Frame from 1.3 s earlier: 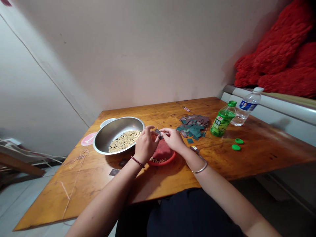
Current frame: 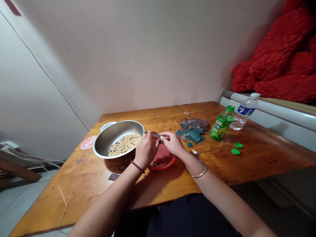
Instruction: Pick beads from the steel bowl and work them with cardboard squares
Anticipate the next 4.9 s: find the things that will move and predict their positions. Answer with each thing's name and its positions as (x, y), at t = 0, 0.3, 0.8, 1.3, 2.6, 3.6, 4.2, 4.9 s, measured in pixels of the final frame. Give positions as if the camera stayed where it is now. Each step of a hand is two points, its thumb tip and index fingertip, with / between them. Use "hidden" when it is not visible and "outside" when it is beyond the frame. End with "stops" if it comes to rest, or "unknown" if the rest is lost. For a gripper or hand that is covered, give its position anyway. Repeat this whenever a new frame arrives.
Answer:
small dark cardboard square: (159, 137) (159, 137) (158, 136) (159, 137) (158, 136) (158, 136) (163, 131) (162, 131)
left hand: (158, 141)/(156, 135) (159, 142)/(157, 136) (158, 141)/(155, 135) (158, 140)/(156, 131) (157, 142)/(156, 136) (156, 141)/(155, 136) (159, 142)/(158, 138) (134, 140)/(129, 136)
right hand: (161, 137)/(157, 136) (161, 138)/(157, 137) (161, 137)/(158, 136) (162, 138)/(157, 136) (162, 137)/(158, 136) (162, 136)/(158, 135) (166, 131)/(164, 130) (165, 132)/(163, 130)

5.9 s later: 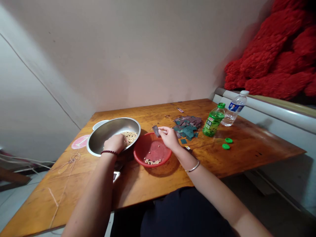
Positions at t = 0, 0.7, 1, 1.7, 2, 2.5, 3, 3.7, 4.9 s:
small dark cardboard square: (156, 130) (154, 132) (153, 135) (155, 136) (155, 137) (152, 137) (152, 136) (153, 137) (154, 137)
left hand: (128, 144)/(127, 144) (140, 132)/(142, 130) (151, 137)/(154, 132) (153, 140)/(157, 132) (153, 138)/(156, 136) (152, 137)/(153, 137) stops
right hand: (159, 131)/(156, 129) (157, 132)/(154, 131) (156, 135)/(153, 129) (157, 133)/(155, 128) (155, 135)/(154, 129) (154, 136)/(152, 130) (154, 135)/(151, 129) (154, 135)/(152, 128) (155, 135)/(151, 134)

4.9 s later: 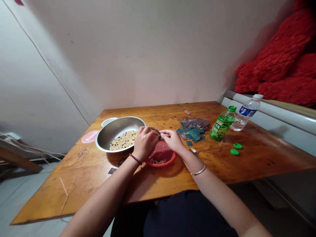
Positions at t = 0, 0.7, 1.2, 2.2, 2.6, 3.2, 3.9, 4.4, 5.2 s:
left hand: (158, 136)/(158, 136) (156, 134)/(156, 135) (156, 136)/(157, 136) (156, 136)/(157, 136) (156, 136)/(157, 136) (156, 136)/(157, 136) (155, 135)/(156, 135) (147, 128)/(147, 128) (156, 135)/(157, 136)

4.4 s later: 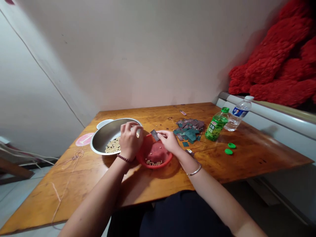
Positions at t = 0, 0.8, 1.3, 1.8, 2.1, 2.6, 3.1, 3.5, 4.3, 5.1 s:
left hand: (143, 131)/(143, 130) (153, 137)/(154, 138) (153, 138)/(154, 138) (153, 137)/(154, 137) stops

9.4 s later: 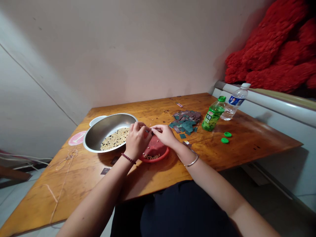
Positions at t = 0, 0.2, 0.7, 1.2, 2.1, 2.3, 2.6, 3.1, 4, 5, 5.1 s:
left hand: (151, 132)/(149, 131) (150, 131)/(149, 131) (151, 132)/(150, 131) (150, 132)/(150, 131) (150, 131)/(148, 131) (150, 132)/(149, 132) (148, 130)/(147, 130) (147, 131)/(146, 130) (125, 140)/(122, 135) (121, 131)/(121, 131) (122, 132)/(123, 132)
right hand: (152, 130)/(148, 129) (152, 130)/(149, 129) (152, 130)/(149, 129) (153, 130)/(149, 129) (153, 130)/(149, 129) (154, 130)/(149, 129) (154, 129)/(150, 128) (156, 126)/(153, 125) (155, 127)/(152, 127) stops

